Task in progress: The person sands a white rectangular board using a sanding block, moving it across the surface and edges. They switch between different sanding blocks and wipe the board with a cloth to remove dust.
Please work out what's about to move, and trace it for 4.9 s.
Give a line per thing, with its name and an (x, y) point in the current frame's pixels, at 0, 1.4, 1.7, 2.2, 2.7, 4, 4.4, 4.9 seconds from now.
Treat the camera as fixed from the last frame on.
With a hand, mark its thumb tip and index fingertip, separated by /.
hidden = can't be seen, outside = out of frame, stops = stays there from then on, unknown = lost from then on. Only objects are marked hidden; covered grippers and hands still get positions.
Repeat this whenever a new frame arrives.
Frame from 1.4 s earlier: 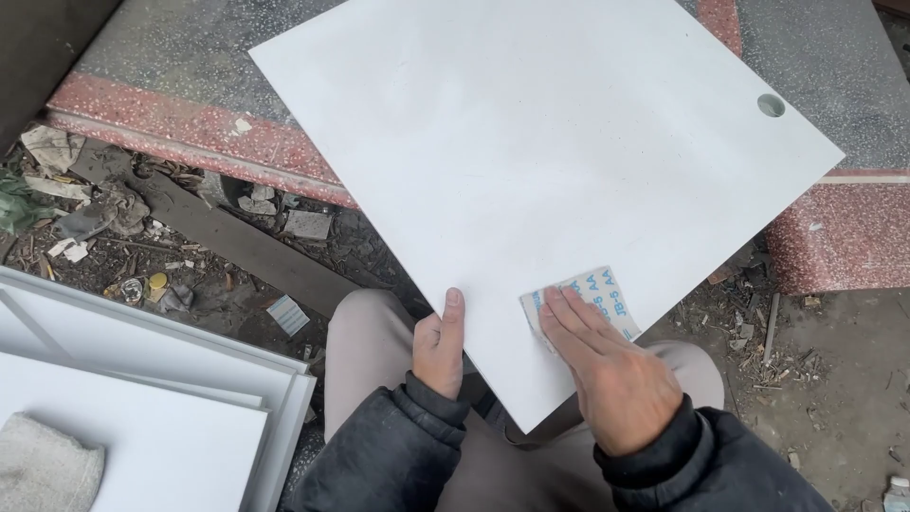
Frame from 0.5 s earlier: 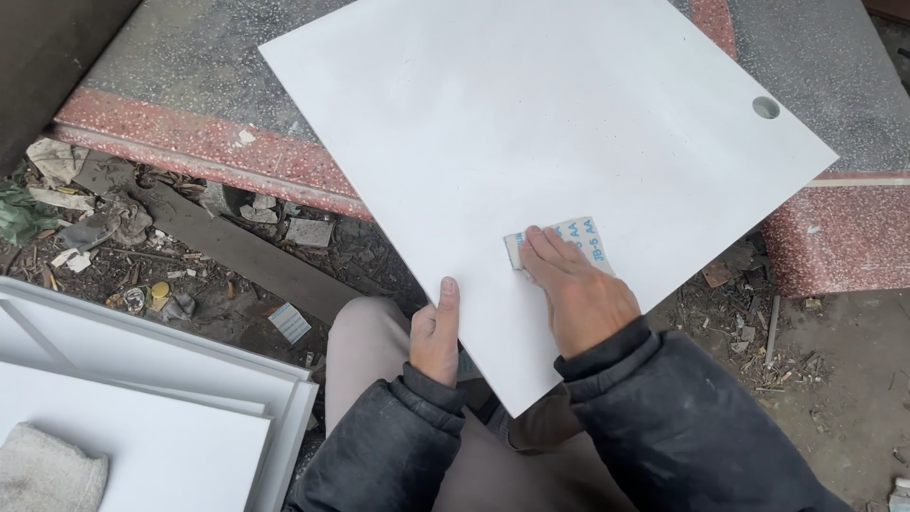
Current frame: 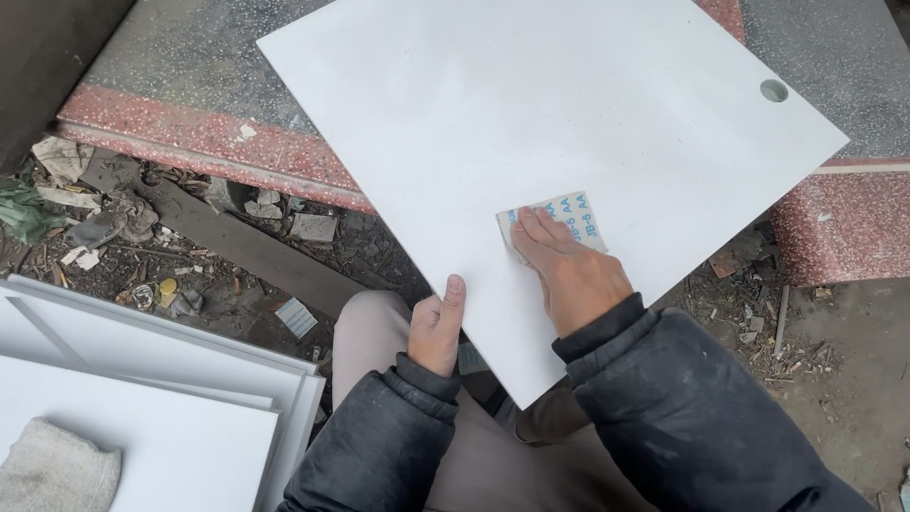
sandpaper piece with blue-printed backing: (552, 232) (571, 264) (591, 311) (567, 226) (577, 245) (594, 247) (583, 224) (585, 275)
left hand: (446, 290)/(470, 321) (460, 291)/(429, 332) (469, 297)/(432, 337) (449, 293)/(466, 322) stops
right hand: (532, 260)/(512, 235) (575, 295)/(535, 255) (594, 346)/(555, 299) (543, 245)/(532, 219) (552, 270)/(539, 238) (574, 265)/(559, 238) (556, 240)/(545, 214) (563, 302)/(545, 273)

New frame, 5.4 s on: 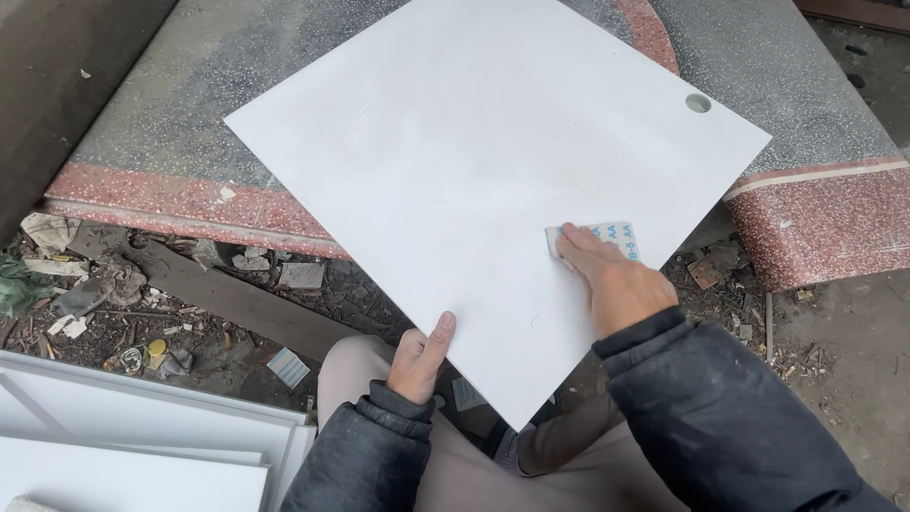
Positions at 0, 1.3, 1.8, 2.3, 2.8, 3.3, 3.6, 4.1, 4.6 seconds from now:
sandpaper piece with blue-printed backing: (593, 249) (587, 270) (605, 222) (630, 274) (616, 199) (623, 231) (614, 219) (616, 282) (629, 244)
left hand: (439, 327)/(460, 351) (446, 323)/(413, 366) (446, 320)/(412, 364) (451, 325)/(418, 370) (448, 318)/(415, 360) (445, 314)/(413, 358) (429, 326)/(450, 343) (447, 317)/(419, 362) (449, 318)/(417, 362)
right hand: (583, 267)/(561, 241) (577, 298)/(551, 269) (601, 244)/(569, 210) (622, 294)/(594, 261) (594, 202)/(576, 189) (623, 255)/(588, 226) (587, 232)/(577, 211) (601, 305)/(576, 272) (617, 263)/(597, 229)

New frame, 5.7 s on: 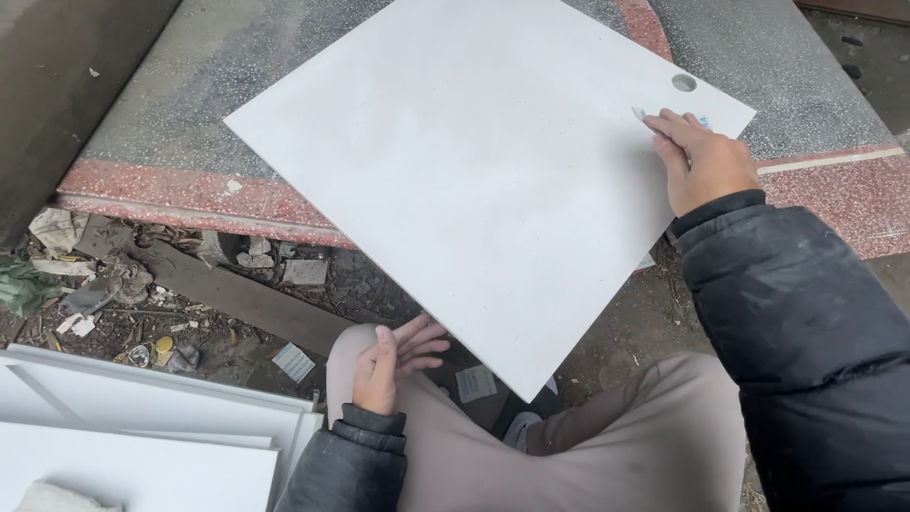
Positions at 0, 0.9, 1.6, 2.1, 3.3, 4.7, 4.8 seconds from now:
white board with two round holes: (495, 137) (491, 137) (484, 141) (479, 140) (473, 143) stops
sandpaper piece with blue-printed backing: (671, 125) (614, 226) (583, 272) (670, 175) (674, 196) (689, 164) (642, 190)
left hand: (381, 331)/(429, 316) (425, 331)/(452, 354) (463, 305)/(446, 334) (457, 307)/(434, 336) (444, 315)/(425, 349) (431, 318)/(418, 338) (431, 316)/(408, 345)
right hand: (659, 137)/(646, 116) (607, 252)/(585, 224) (583, 303)/(557, 276) (661, 193)/(646, 172) (661, 214)/(651, 188) (679, 182)/(668, 162) (626, 215)/(622, 181)

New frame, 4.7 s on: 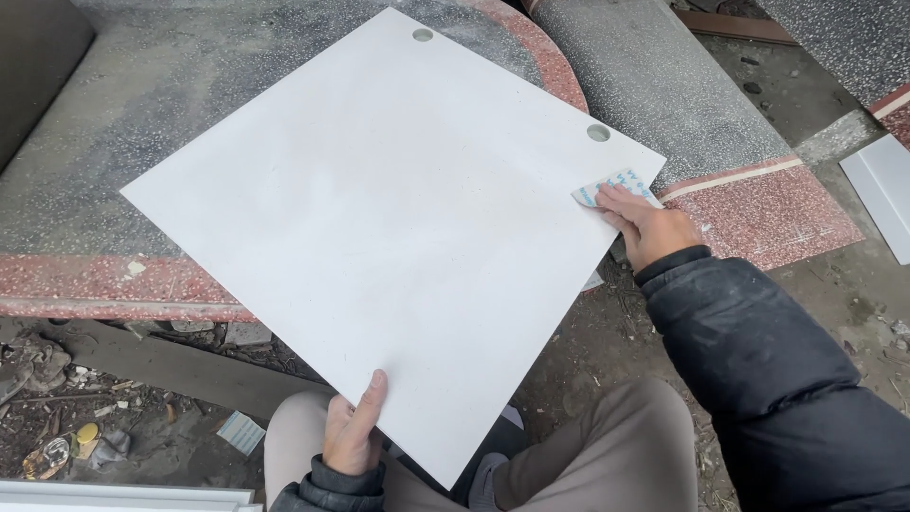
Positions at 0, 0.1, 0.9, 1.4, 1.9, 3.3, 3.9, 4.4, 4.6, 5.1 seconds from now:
white board with two round holes: (402, 198) (401, 195) (403, 196) (403, 200) (398, 202) (348, 185) (348, 185) (348, 185) (348, 185) (357, 189)
sandpaper piece with blue-printed backing: (616, 196) (575, 226) (504, 308) (550, 272) (629, 192) (630, 363) (549, 407) (538, 427) (593, 378) (515, 346)
left hand: (379, 377)/(368, 400) (379, 375)/(357, 409) (377, 378)/(365, 399) (382, 378)/(355, 410) (378, 374)/(398, 377) (442, 388)/(467, 369) (512, 433)/(520, 435) (533, 443)/(546, 441) (381, 372)/(416, 371) (443, 342)/(443, 337)
right hand: (609, 215)/(597, 196) (563, 252)/(555, 218) (504, 350)/(478, 320) (557, 301)/(533, 273) (617, 204)/(613, 187) (669, 353)/(662, 357) (579, 387)/(576, 373) (535, 444)/(533, 409) (618, 382)/(585, 341) (490, 369)/(482, 342)

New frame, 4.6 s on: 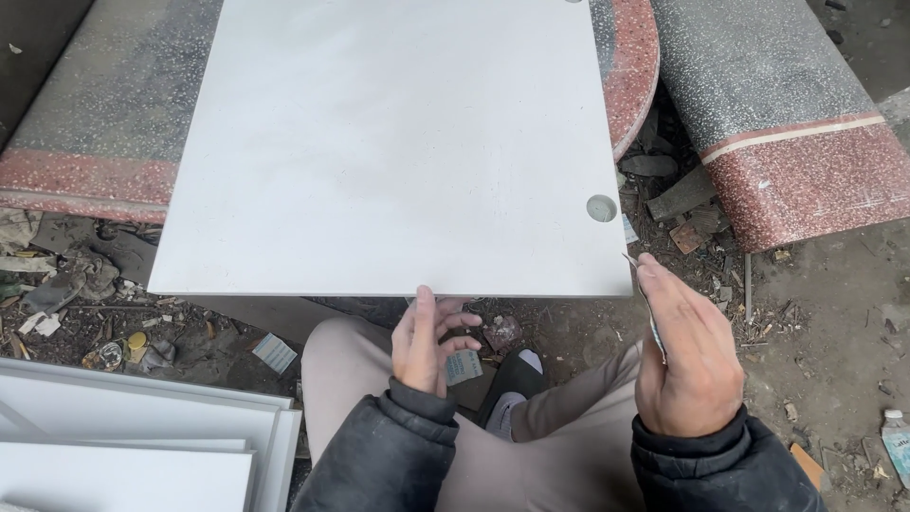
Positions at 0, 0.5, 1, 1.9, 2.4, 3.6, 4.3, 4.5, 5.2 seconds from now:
white board with two round holes: (398, 101) (407, 105) (410, 107) (406, 128) (401, 126) (399, 128) (399, 130) (397, 127) (396, 135)
sandpaper piece with blue-printed backing: (647, 306) (561, 276) (664, 251) (502, 286) (642, 252) (661, 249) (486, 279) (621, 238) (652, 262)
left hand: (423, 292)/(454, 297) (484, 270)/(482, 267) (397, 267)/(396, 258) (396, 272)/(392, 252) (402, 273)/(425, 254) (394, 288)/(435, 272) (391, 292)/(422, 267) (391, 290)/(447, 278) (385, 296)/(450, 290)
right hand: (673, 312)/(644, 269) (533, 297)/(526, 270) (630, 269)/(633, 244) (479, 324)/(470, 295) (619, 275)/(615, 249) (636, 269)/(633, 244) (473, 312)/(459, 292) (599, 257)/(592, 236) (626, 282)/(626, 258)

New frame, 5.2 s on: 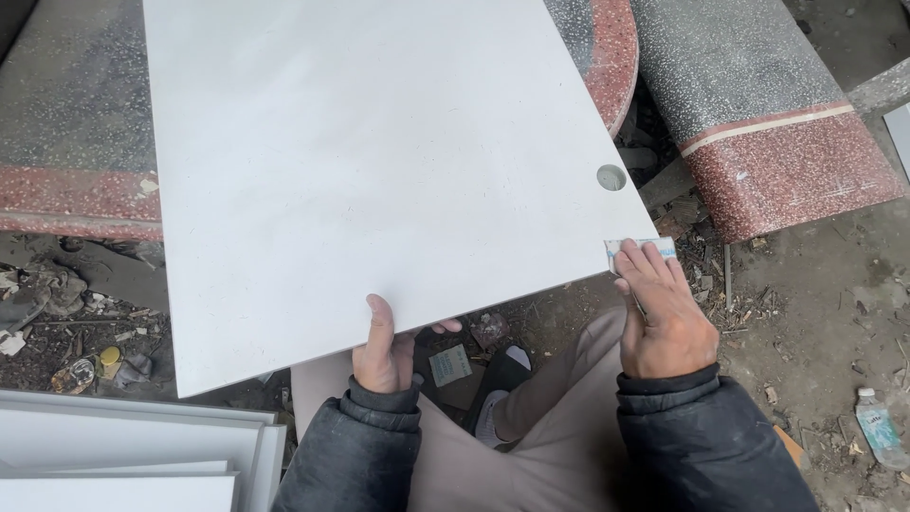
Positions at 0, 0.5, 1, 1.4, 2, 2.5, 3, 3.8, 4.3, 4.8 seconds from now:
sandpaper piece with blue-printed backing: (641, 263) (536, 285) (445, 311) (464, 307) (619, 208) (564, 231) (605, 227) (579, 267) (568, 208) (545, 184)
left hand: (370, 307)/(438, 297) (371, 303)/(448, 298) (365, 300)/(406, 285) (365, 302)/(396, 276) (366, 300)/(443, 322) (365, 297)/(440, 309) (366, 299)/(439, 312) (370, 298)/(436, 332) (373, 299)/(443, 314) (373, 301)/(443, 319)
right hand: (616, 284)/(615, 259) (503, 315)/(499, 287) (420, 349)/(414, 318) (433, 343)/(431, 312) (599, 225)/(596, 196) (542, 264)/(535, 231) (592, 256)/(583, 221) (566, 300)/(550, 262) (556, 229)/(540, 202) (530, 199)/(517, 172)

